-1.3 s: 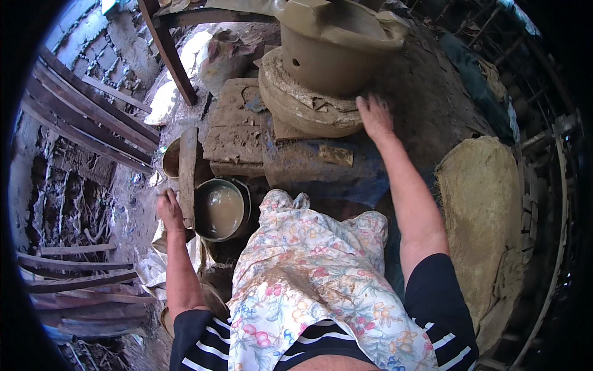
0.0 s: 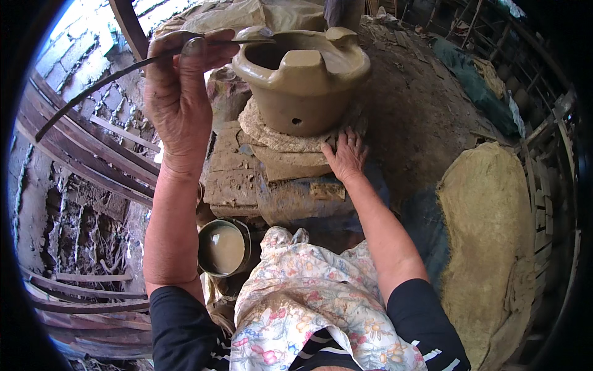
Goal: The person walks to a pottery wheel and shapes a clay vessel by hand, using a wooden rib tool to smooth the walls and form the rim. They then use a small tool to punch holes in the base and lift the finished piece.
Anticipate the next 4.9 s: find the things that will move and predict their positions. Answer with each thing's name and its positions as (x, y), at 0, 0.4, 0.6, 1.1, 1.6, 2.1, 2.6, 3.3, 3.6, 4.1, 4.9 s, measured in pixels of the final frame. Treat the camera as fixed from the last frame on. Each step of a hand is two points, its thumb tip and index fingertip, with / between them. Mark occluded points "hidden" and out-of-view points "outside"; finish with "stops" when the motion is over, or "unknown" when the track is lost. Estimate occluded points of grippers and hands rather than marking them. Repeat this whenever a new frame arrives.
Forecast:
thin curved carving stick: (144, 63) (176, 34) (181, 30) (190, 42) (184, 33) (199, 28) (189, 31) (187, 28) (189, 31) (178, 36) (216, 243)
left hand: (199, 46)/(199, 34) (246, 34)/(249, 29) (248, 32)/(253, 29) (254, 41)/(258, 35) (250, 34)/(253, 31) (265, 34)/(266, 31) (247, 35)/(249, 32) (234, 28)/(239, 25) (238, 33)/(242, 32) (220, 31)/(224, 29) (220, 254)/(218, 255)

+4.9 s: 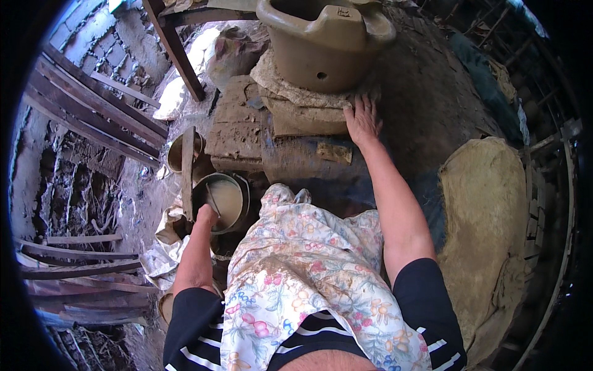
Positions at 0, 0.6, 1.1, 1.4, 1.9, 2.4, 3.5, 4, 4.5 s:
clay stove pot: (322, 42) (322, 42) (321, 38) (324, 37) (334, 50) (330, 66) (343, 84) (346, 92) (349, 89)
sack-covered base board: (301, 96) (303, 96) (309, 96) (310, 92) (319, 114) (314, 139) hidden hidden hidden
left hand: (215, 211)/(212, 211) (264, 94)/(268, 102) (271, 87)/(270, 94) (279, 88)/(279, 93) (294, 116)/(294, 118) (276, 145)/(275, 149) (317, 26)/(316, 20) (312, 25)/(316, 25) (269, 129)/(266, 136)
right hand: (344, 107)/(358, 95) (348, 107)/(363, 100) (350, 96)/(361, 102) (358, 91)/(361, 103) (371, 111)/(366, 116) (374, 129)/(369, 128) unknown

